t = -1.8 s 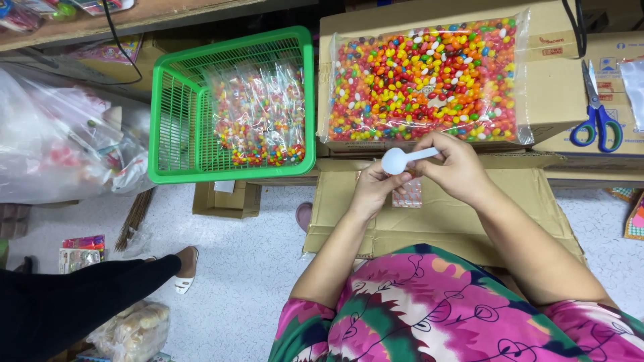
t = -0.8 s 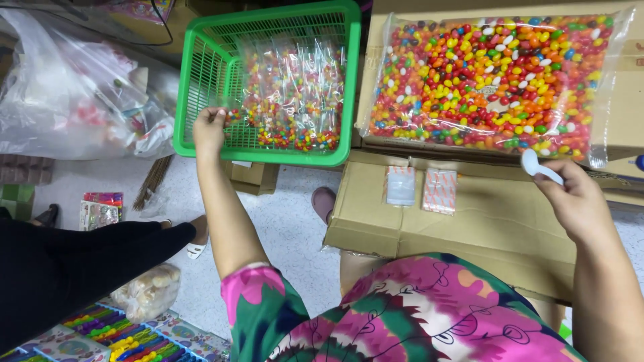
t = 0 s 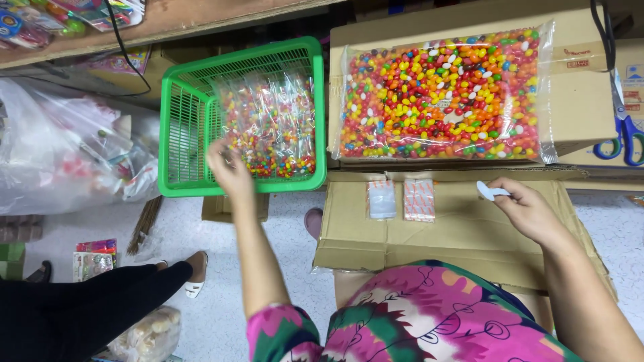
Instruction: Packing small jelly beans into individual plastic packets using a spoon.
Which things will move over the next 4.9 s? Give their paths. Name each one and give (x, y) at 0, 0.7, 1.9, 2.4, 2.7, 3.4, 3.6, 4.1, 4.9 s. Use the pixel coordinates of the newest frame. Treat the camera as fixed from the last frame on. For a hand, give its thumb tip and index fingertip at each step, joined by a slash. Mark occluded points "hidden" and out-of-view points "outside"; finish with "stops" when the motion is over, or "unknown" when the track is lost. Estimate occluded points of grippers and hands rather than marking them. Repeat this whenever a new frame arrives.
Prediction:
white plastic spoon: (491, 191) (481, 205) (449, 152) outside (330, 7) (414, 190) (414, 209) (477, 114) (451, 107)
small clear plastic packet: (381, 199) (380, 195) (405, 199) (383, 200) (386, 200) (399, 192) (403, 195) (380, 188) (391, 185)
left hand: (236, 152)/(233, 143) (385, 219)/(383, 216) (399, 200)/(396, 193) (376, 210)/(373, 207) (381, 211)/(378, 208) (388, 202)/(388, 195) (383, 199)/(387, 199) (365, 195)/(368, 192) (372, 194)/(375, 190)
right hand: (492, 194)/(486, 196) (473, 217)/(461, 222) (442, 145)/(443, 144) outside (370, 0)/outside (419, 194)/(412, 186) (417, 198)/(417, 187) (493, 120)/(504, 97) (472, 109)/(473, 102)

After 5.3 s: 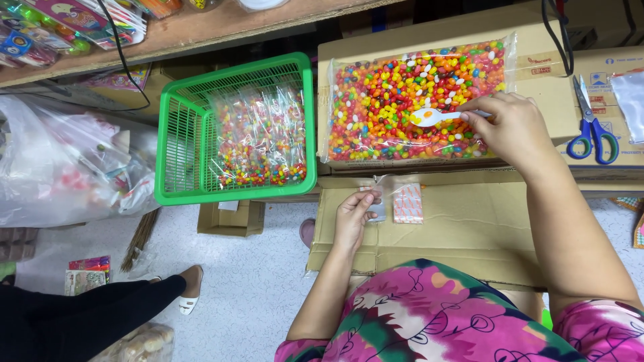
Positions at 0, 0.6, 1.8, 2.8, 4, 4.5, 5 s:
white plastic spoon: (440, 117) (433, 139) (420, 103) (435, 112) (437, 118) (429, 139) (403, 173)
left hand: (371, 198)/(375, 196) (371, 187)/(374, 185) (361, 179)/(369, 179) (367, 179)/(374, 184) (367, 180)/(373, 184) (366, 180)/(371, 182) (365, 179)/(371, 177)
right hand: (463, 116)/(463, 110) (460, 135)/(456, 130) (433, 101)/(433, 98) (461, 111)/(457, 105) (465, 119)/(458, 114) (459, 138)/(451, 130) (434, 174)/(424, 167)

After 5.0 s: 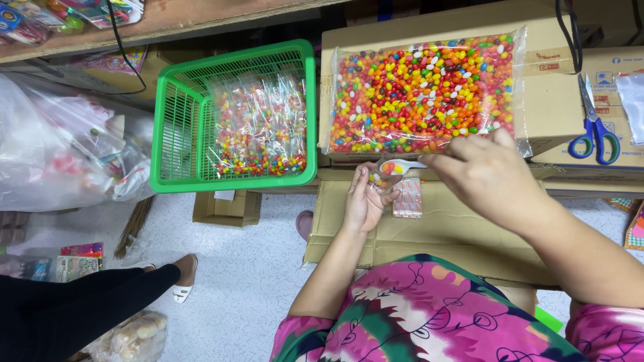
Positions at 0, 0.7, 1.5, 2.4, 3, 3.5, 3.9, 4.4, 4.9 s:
white plastic spoon: (406, 165) (408, 162) (427, 150) (420, 139) (399, 46) (389, 67) (381, 83) (406, 91) (445, 96)
small clear plastic packet: (383, 175) (384, 176) (382, 174) (389, 180) (373, 187) (364, 192) (374, 191) (382, 193) (387, 195)
left hand: (366, 170)/(373, 168) (367, 170)/(378, 167) (365, 171)/(373, 168) (388, 182)/(387, 168) (356, 182)/(375, 176) (347, 186)/(361, 183) (357, 186)/(374, 182) (367, 187)/(383, 180) (373, 188)/(388, 184)
right hand: (438, 166)/(428, 159) (446, 158)/(431, 156) (462, 154)/(457, 146) (434, 157)/(431, 148) (424, 15)/(423, 13) unknown

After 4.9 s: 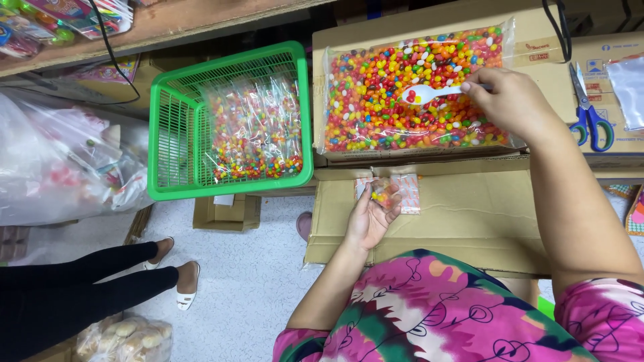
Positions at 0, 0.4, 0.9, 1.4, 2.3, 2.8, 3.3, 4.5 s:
white plastic spoon: (434, 93) (439, 107) (433, 109) (416, 102) (432, 105) (417, 142) (414, 131) (411, 118)
small clear plastic packet: (382, 193) (384, 196) (384, 198) (378, 189) (382, 180) (380, 170) (383, 167) (397, 154)
left hand: (369, 187)/(383, 182) (368, 189)/(388, 184) (368, 191)/(384, 186) (364, 182)/(380, 179) (365, 173)/(381, 169) (361, 167)/(379, 158) (373, 172)/(377, 154) (399, 160)/(395, 141)
right hand: (464, 85)/(468, 93) (474, 99)/(475, 109) (459, 102)/(466, 104) (443, 99)/(445, 99) (460, 103)/(467, 103) (451, 136)/(454, 131) (448, 135)/(450, 132) (415, 138)/(413, 125)

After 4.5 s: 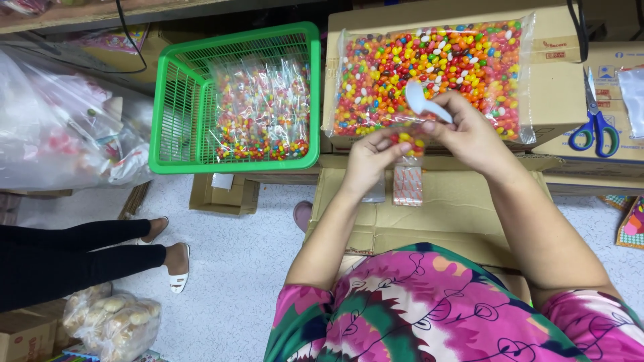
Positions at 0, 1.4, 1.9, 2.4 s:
white plastic spoon: (427, 105) (450, 141) (447, 140) (443, 146)
left hand: (411, 146)/(408, 127) (394, 137)/(404, 123) stops
right hand: (429, 125)/(428, 112) (500, 153)/(482, 149) (491, 151)/(477, 148) (492, 155)/(476, 151)

